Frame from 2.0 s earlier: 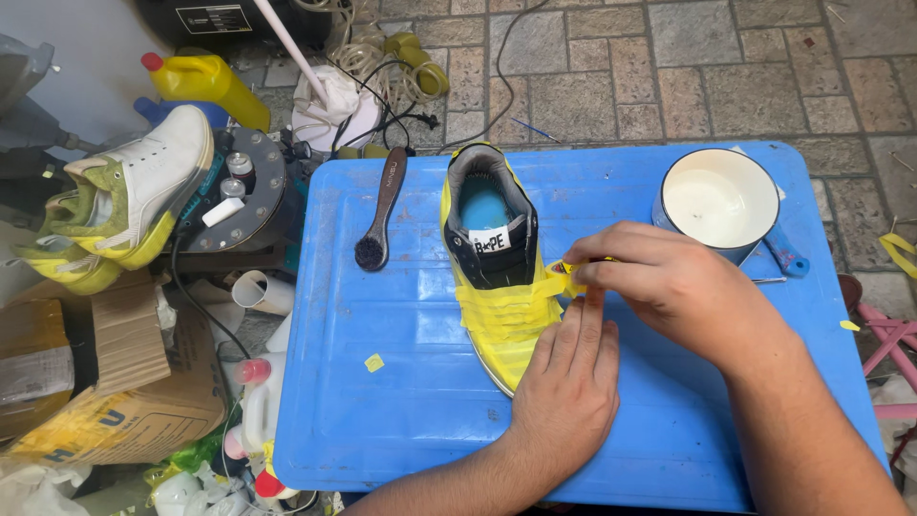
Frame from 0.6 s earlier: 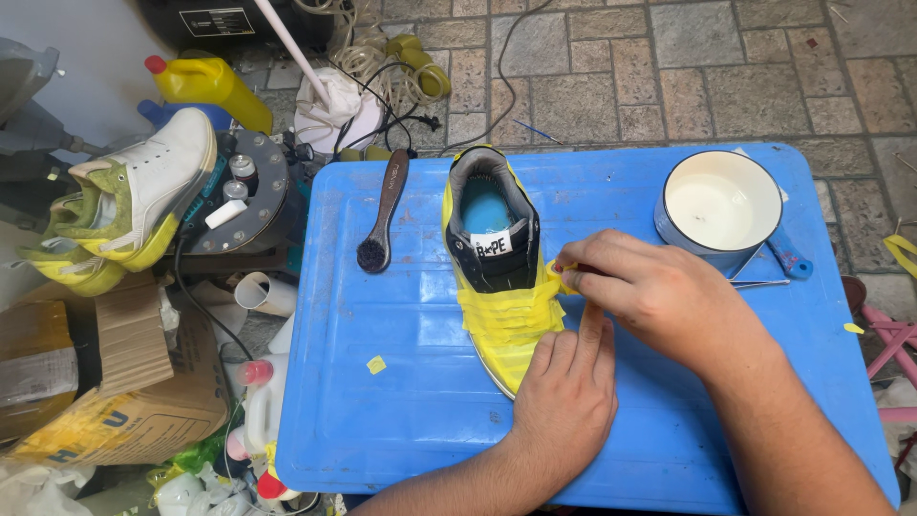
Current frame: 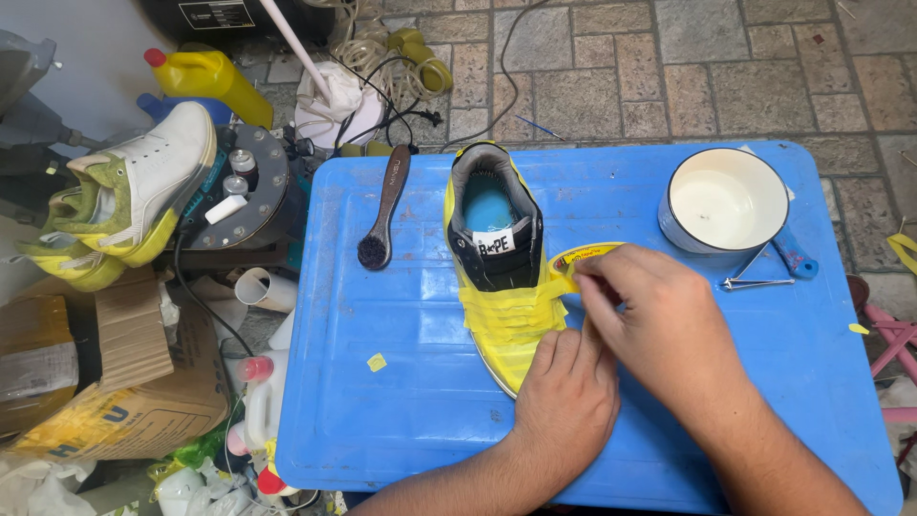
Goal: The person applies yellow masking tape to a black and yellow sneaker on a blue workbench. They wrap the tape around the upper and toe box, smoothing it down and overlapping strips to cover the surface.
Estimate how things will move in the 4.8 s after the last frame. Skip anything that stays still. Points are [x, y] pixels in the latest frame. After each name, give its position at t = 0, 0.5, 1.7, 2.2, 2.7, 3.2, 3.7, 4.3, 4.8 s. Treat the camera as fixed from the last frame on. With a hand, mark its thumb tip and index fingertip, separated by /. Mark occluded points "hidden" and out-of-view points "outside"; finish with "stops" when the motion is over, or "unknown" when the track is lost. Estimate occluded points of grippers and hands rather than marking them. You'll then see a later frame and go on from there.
left hand: [610, 387]/[599, 350] [606, 388]/[595, 361] [514, 300]/[494, 287] [496, 304]/[490, 282] [495, 266]/[464, 213] [545, 250]/[513, 242] [538, 235]/[520, 239] stops
right hand: [582, 284]/[587, 272] [568, 298]/[575, 286] [553, 284]/[549, 274] [531, 314]/[530, 297] [530, 317]/[534, 297] [531, 310]/[550, 236] [493, 326]/[559, 234] [484, 331]/[553, 241] [496, 356]/[551, 239]

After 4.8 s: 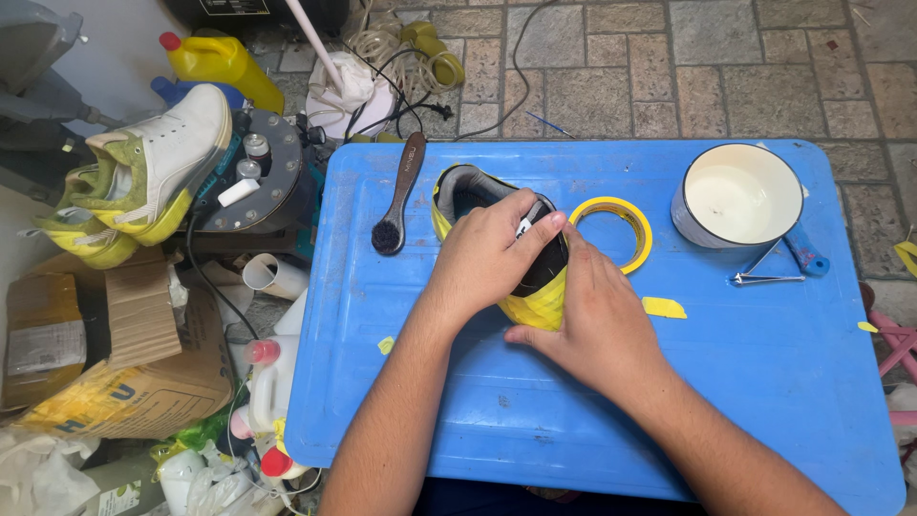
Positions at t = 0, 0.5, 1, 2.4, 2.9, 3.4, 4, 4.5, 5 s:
roll of yellow masking tape: [608, 236] [608, 236] [608, 236] [608, 236] [606, 244] [623, 214] [621, 234] [622, 282] [602, 278]
left hand: [563, 217]/[534, 225] [558, 218]/[530, 224] [558, 232]/[529, 243] [477, 197]/[502, 223] [506, 206]/[502, 203] [508, 282]/[487, 200] [570, 262]/[573, 238] [544, 258]/[539, 250] [473, 258]/[470, 266]
right hand: [510, 337]/[569, 222] [500, 321]/[563, 224] [539, 329]/[561, 240] [568, 316]/[568, 302] [609, 297]/[605, 270] [625, 260]/[633, 237] [593, 281]/[610, 257] [607, 287]/[634, 240] [619, 254]/[619, 250]

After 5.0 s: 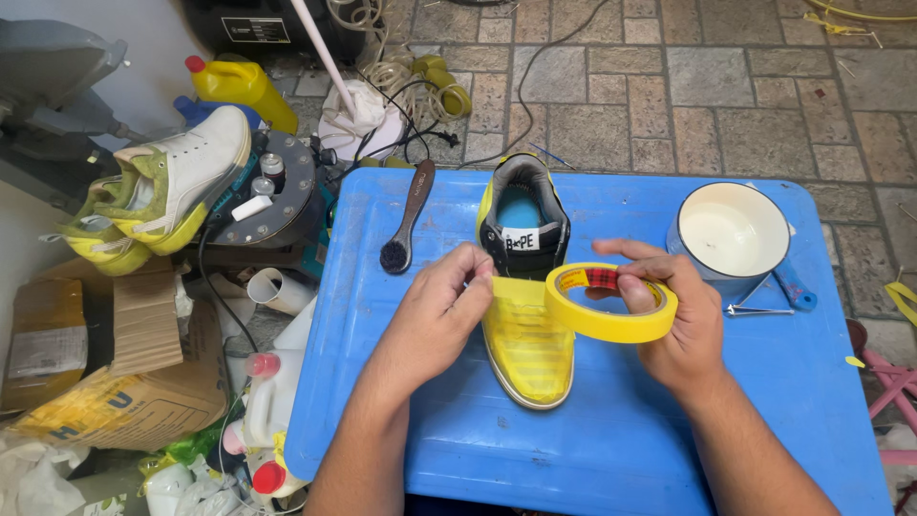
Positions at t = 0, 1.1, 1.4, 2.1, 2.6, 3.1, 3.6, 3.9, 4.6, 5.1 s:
black sneaker covered in yellow tape: [526, 281] [526, 281] [526, 281] [526, 281] [531, 287] [543, 289] [540, 290] [541, 291] [534, 299] [527, 304]
roll of yellow masking tape: [610, 301] [561, 321] [560, 321] [573, 322] [586, 319] [608, 316] [610, 306] [615, 304] [624, 296] [620, 288]
left hand: [488, 278]/[483, 285] [479, 272]/[475, 274] [479, 271]/[475, 272] [482, 279]/[473, 248] [494, 305]/[493, 222] [532, 309]/[513, 267] [538, 308]/[516, 269] [542, 309]/[524, 272] [536, 327]/[531, 284] [545, 327]/[533, 288]
right hand: [626, 280]/[625, 276] [587, 326]/[594, 310] [589, 327]/[592, 310] [572, 313]/[602, 297] [582, 301]/[610, 286] [595, 288]/[627, 261] [605, 278]/[608, 256] [608, 275]/[612, 257] [614, 268]/[638, 254] [610, 269]/[629, 262]

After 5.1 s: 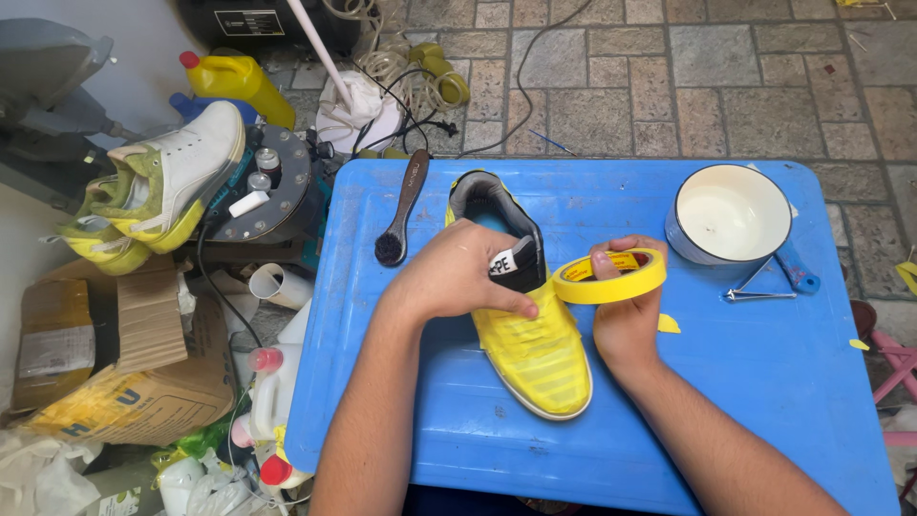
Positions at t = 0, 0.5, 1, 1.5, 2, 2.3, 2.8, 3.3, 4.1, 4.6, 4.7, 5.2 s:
roll of yellow masking tape: [609, 275] [602, 282] [599, 280] [606, 284] [609, 285] [614, 284] [612, 279] [610, 277] [617, 302] [616, 306] stops
small blade with yellow wrapped handle: [665, 322] [664, 320] [663, 318] [662, 316] [660, 341] [612, 296] hidden hidden [682, 314] [654, 277] [657, 277] [657, 288]
left hand: [531, 317]/[519, 278] [542, 317]/[525, 268] [566, 291]/[546, 224] [600, 308]/[606, 270] [606, 309]/[601, 263] [602, 309]/[606, 253] [590, 304]/[602, 250] [582, 297]/[599, 249] [626, 327]/[630, 311] [651, 375]/[660, 358] [596, 355]/[624, 332] [548, 312]/[538, 233]
right hand: [599, 257]/[618, 249] [609, 266]/[629, 270] [622, 275]/[624, 254] [659, 324]/[680, 298] [662, 358]/[675, 344] [629, 322]/[632, 300] [597, 314]/[597, 289] [589, 311]/[590, 291] [693, 312]/[696, 299] [669, 284]/[674, 272] [672, 285]/[676, 275] [581, 347]/[610, 306]

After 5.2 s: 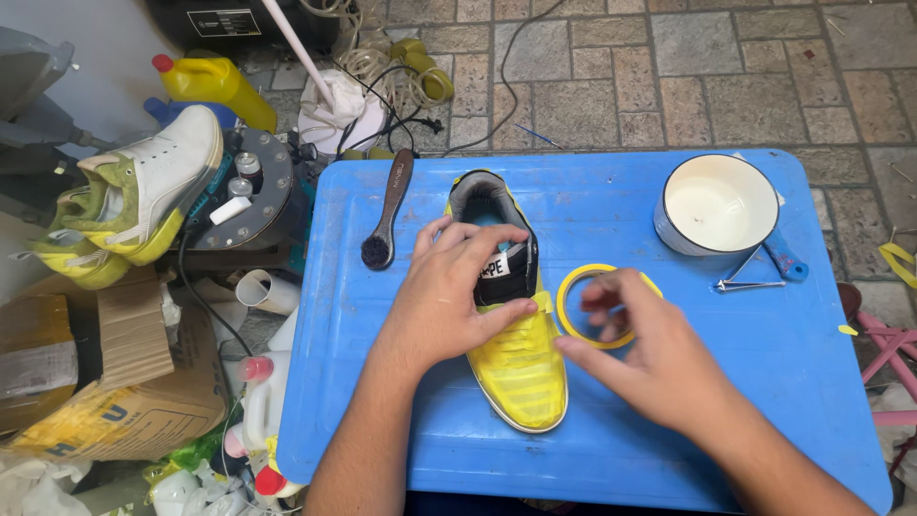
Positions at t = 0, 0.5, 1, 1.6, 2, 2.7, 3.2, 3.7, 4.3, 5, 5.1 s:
roll of yellow masking tape: [599, 305] [599, 305] [599, 305] [599, 305] [599, 305] [599, 305] [599, 305] [609, 295] [606, 282] [564, 333] [566, 327]
left hand: [531, 312]/[518, 233] [476, 327]/[483, 245] [458, 324]/[464, 256] [454, 317]/[463, 255] [455, 325]/[459, 258] [459, 343]/[478, 212] [465, 309]/[468, 235] [496, 251]/[483, 224] [581, 305]/[573, 290] [445, 328]/[453, 327] [436, 322]/[442, 321]
right hand: [566, 345]/[594, 304] [545, 300]/[548, 300] [546, 300]/[554, 303] [553, 305]/[553, 291] [542, 317]/[541, 293] [547, 316]/[547, 271] [541, 336]/[548, 280] [629, 346]/[624, 321] [594, 333]/[604, 298] [564, 336]/[594, 327] [561, 323]/[596, 318]

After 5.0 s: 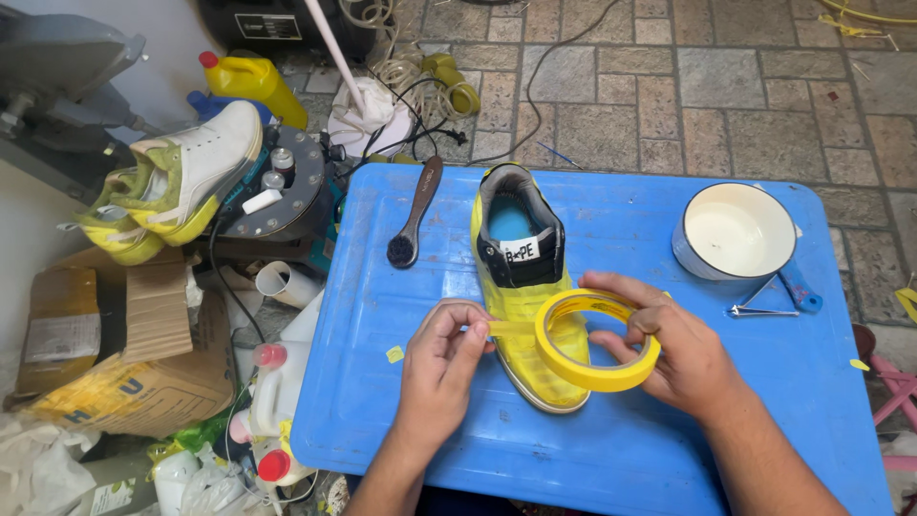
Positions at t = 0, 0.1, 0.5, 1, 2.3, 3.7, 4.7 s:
black sneaker covered in yellow tape: [527, 287] [527, 287] [527, 287] [527, 287] [539, 288] [544, 293] [537, 315]
roll of yellow masking tape: [598, 340] [599, 334] [587, 311] [584, 315] [599, 314] [609, 320] [628, 308]
left hand: [484, 321]/[489, 321] [474, 315]/[478, 315] [480, 276]/[482, 276] [485, 272]/[488, 274] [505, 292]/[516, 223] [548, 311]/[542, 273] [568, 335]/[546, 273]
right hand: [599, 341]/[632, 335] [596, 329]/[634, 326] [617, 306]/[631, 288] [614, 312]/[627, 295] [609, 295]/[637, 284] [626, 287]/[635, 272] [623, 282]/[635, 284]

